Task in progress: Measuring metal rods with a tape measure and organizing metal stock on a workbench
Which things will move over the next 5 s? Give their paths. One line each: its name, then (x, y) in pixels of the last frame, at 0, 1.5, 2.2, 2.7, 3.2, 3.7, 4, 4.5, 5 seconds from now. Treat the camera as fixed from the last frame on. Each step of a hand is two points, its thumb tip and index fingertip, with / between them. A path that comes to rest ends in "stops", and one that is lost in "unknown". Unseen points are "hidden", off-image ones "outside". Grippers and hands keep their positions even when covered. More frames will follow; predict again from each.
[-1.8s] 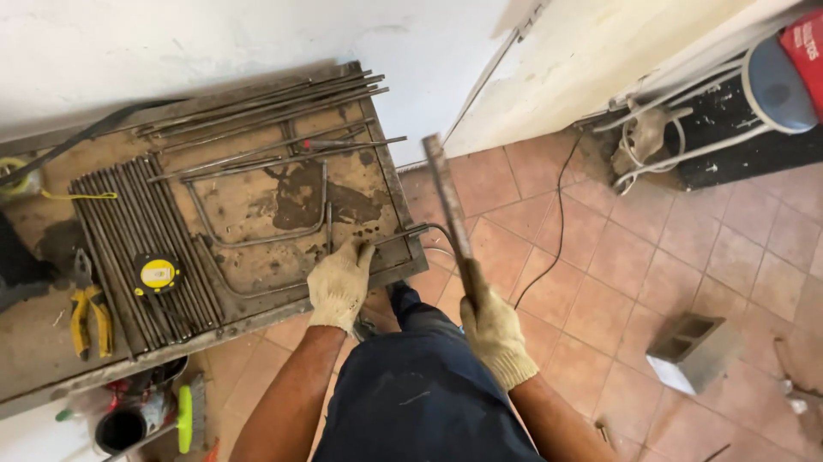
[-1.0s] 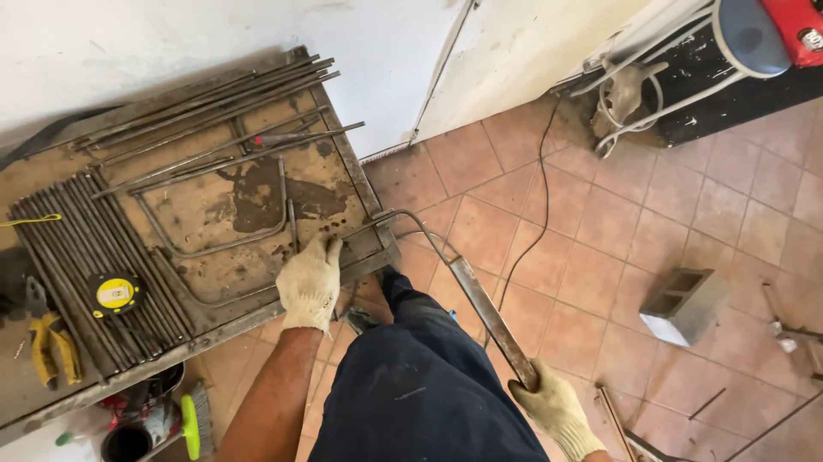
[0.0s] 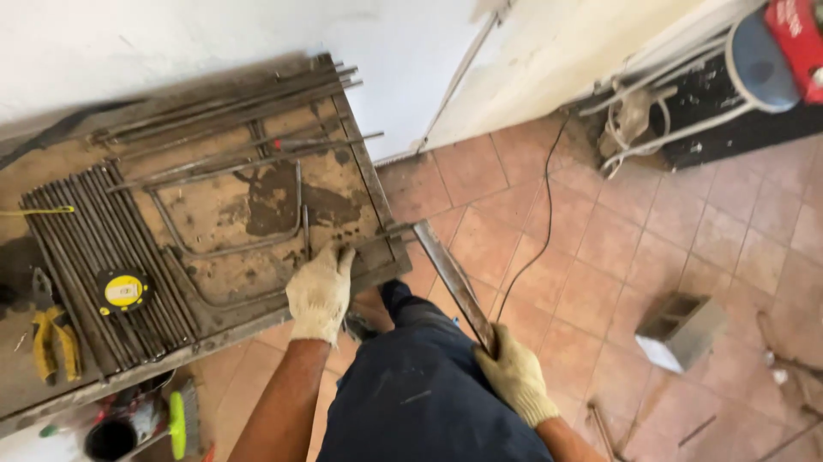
rusty metal bar: (457, 287) (471, 279) (511, 333) (367, 170) (308, 171) (317, 173) stops
U-shaped bent metal rod: (365, 241) (365, 244) (371, 236) (378, 238) (370, 241) (367, 240) (385, 228) (362, 238) (428, 203)
left hand: (352, 249)/(341, 257) (352, 248)/(347, 263) (352, 245)/(346, 255) (330, 264)/(334, 264) (347, 298)/(342, 272) (356, 297)/(342, 283) (383, 265)/(365, 265) (325, 259)/(322, 265) (420, 199)/(391, 222)
right hand: (476, 349)/(488, 338) (497, 317)/(504, 311) (534, 378)/(543, 367) (426, 220)/(436, 193) (384, 192)/(394, 171) (441, 239)/(424, 244) (416, 218)/(414, 225) (421, 224)/(419, 218) (410, 221)/(406, 225)

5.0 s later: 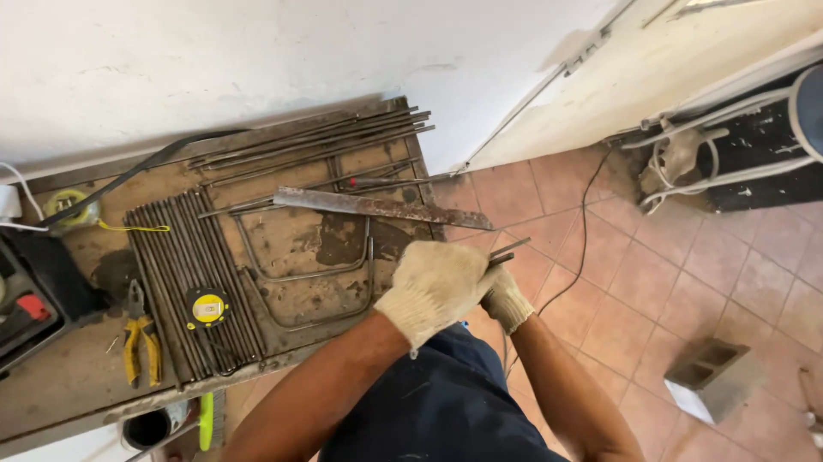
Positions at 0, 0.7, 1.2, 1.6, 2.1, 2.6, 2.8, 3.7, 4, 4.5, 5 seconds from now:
U-shaped bent metal rod: (495, 257) (361, 325) (315, 332) (311, 332) (312, 332) (308, 333) (310, 333) (394, 321) (339, 264) (438, 291) (454, 286)
left hand: (504, 266)/(470, 282) (296, 305)/(294, 308) (262, 313)/(250, 322) (260, 319)/(245, 318) (259, 318)/(244, 306) (250, 318)/(239, 300) (258, 320)/(244, 306) (365, 349)/(365, 331) (337, 302)/(353, 281) (441, 301)/(438, 299) (458, 293)/(453, 285)
right hand: (467, 265)/(461, 267) (408, 305)/(413, 306) (359, 307)/(388, 311) (349, 312)/(377, 318) (344, 314)/(373, 320) (338, 318)/(371, 325) (339, 317)/(370, 323) (416, 304)/(412, 299) (471, 352)/(458, 338) (491, 295)/(486, 289) (464, 291)/(453, 290)

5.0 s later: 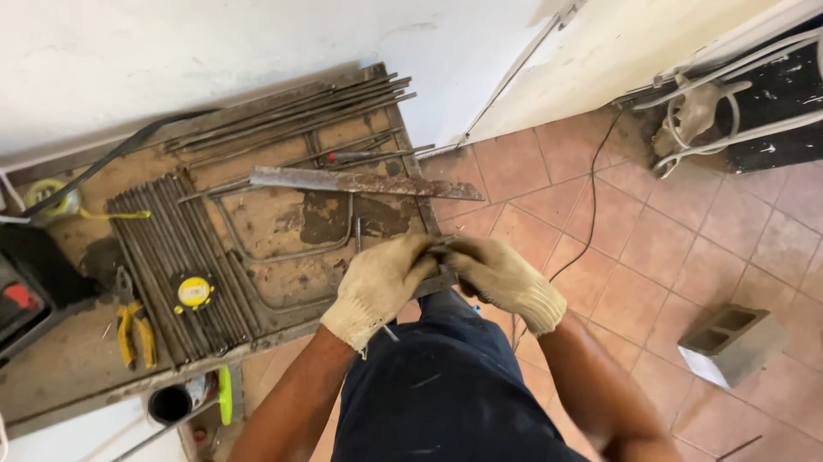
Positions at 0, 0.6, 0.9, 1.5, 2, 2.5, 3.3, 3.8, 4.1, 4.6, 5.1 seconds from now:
U-shaped bent metal rod: (435, 249) (315, 326) (308, 309) (296, 305) (303, 301) (303, 302) (300, 304) (304, 303) (297, 305) (299, 305) (291, 307)
left hand: (437, 255)/(435, 248) (239, 292)/(238, 297) (250, 311)/(258, 311) (248, 304)/(241, 324) (268, 298)/(252, 318) (262, 298)/(253, 317) (249, 301)/(244, 304) (262, 297)/(253, 312) (242, 299)/(239, 320) (249, 303)/(245, 321) (229, 307)/(222, 320)
right hand: (445, 253)/(436, 254) (360, 312)/(356, 308) (345, 290)/(352, 284) (323, 276)/(360, 279) (323, 273)/(361, 278) (322, 279)/(361, 281) (322, 282)/(362, 286) (323, 281)/(361, 282) stops

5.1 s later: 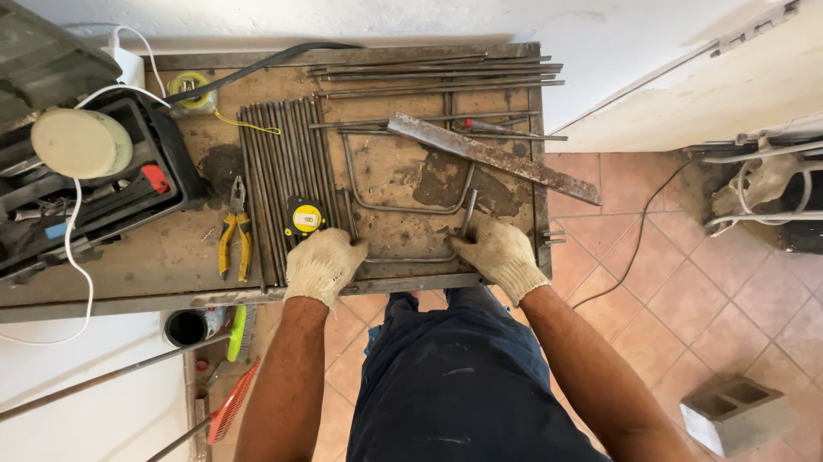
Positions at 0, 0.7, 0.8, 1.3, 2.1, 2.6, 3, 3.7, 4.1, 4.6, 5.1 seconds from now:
rusty metal bar: (494, 158) (494, 158) (494, 158) (494, 158) (494, 158) (494, 158) (494, 158) (494, 158) (489, 145) (639, 230) (628, 253)
U-shaped bent metal rod: (409, 259) (409, 259) (409, 259) (435, 265) (563, 215) (571, 242) (548, 240) (535, 237) (537, 241) (539, 243) (530, 241)
left hand: (364, 243)/(342, 254) (369, 248)/(349, 266) (370, 249)/(350, 264) (395, 251)/(376, 271) (575, 209)/(574, 187) (599, 247)/(573, 237) (559, 239)/(538, 239) (551, 240)/(535, 237) (554, 241)/(537, 239) (532, 242)/(508, 251) (523, 241)/(498, 252)
right hand: (445, 239)/(472, 250) (443, 240)/(471, 251) (445, 241)/(472, 251) (470, 243)/(488, 249) (582, 310)/(553, 290) (622, 252)/(608, 255) (592, 243)/(581, 246) (605, 204)/(609, 192) (566, 196)/(576, 165) (602, 286)/(603, 279) (628, 334)/(645, 306)

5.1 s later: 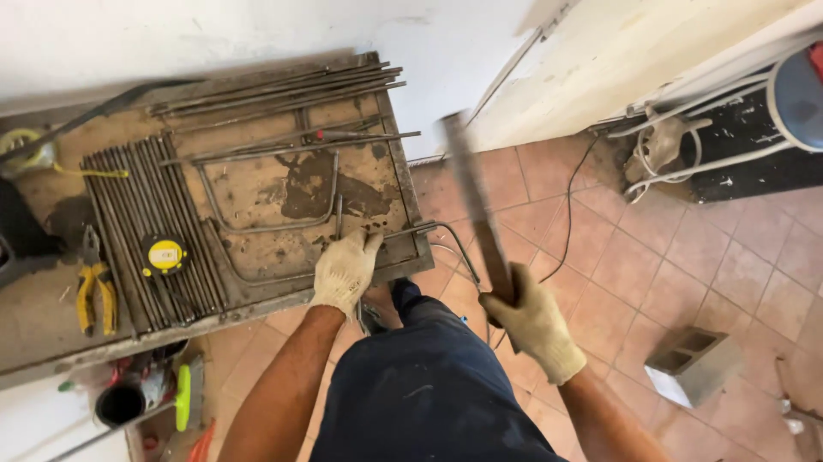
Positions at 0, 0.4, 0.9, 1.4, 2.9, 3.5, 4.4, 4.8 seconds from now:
rusty metal bar: (481, 228) (450, 238) (523, 368) (492, 307) (493, 277) (496, 274) (405, 135) (309, 126)
left hand: (381, 235)/(368, 252) (387, 241)/(367, 260) (382, 237)/(365, 249) (382, 236)/(367, 250) (380, 233)/(369, 256) (380, 232)/(371, 258) (363, 281)/(371, 265) (396, 282)/(396, 257)
right hand: (479, 303)/(497, 275) (474, 305)/(470, 258) (533, 440)/(538, 439) (503, 374)/(510, 375) (524, 324)/(527, 324) (521, 320)/(527, 319) (455, 190)/(460, 160) (379, 143)/(370, 112)

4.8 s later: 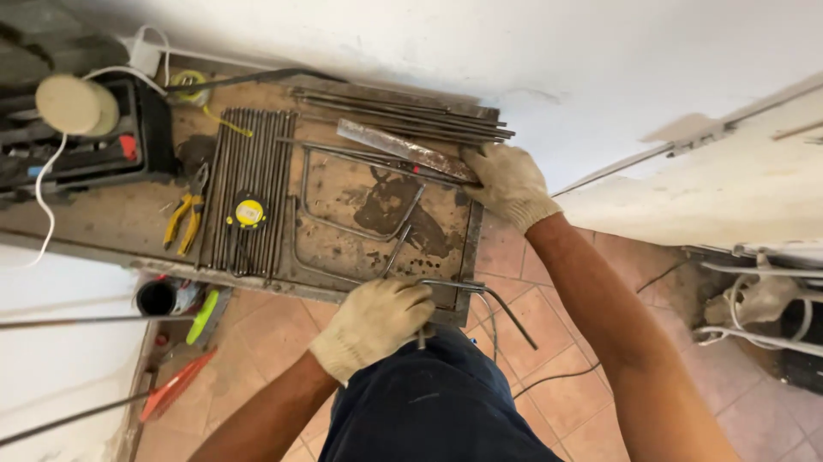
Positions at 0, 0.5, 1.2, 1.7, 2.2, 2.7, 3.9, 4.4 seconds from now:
rusty metal bar: (411, 151) (444, 148) stops
U-shaped bent metal rod: (444, 284) (452, 281) (318, 279) (322, 273) (328, 274) (351, 273) (344, 274) (345, 275)
left hand: (426, 329)/(435, 307) (452, 267)/(440, 275) (282, 226)/(281, 223) (284, 238)/(274, 230) (295, 284)/(304, 258) (331, 271)/(327, 272) (306, 273)/(302, 245) (305, 272)/(305, 249)
right hand: (466, 193)/(471, 163) (521, 293)/(513, 257) (390, 255)/(396, 259) (384, 247)/(403, 258) (372, 247)/(391, 260) (389, 237)/(412, 251) stops

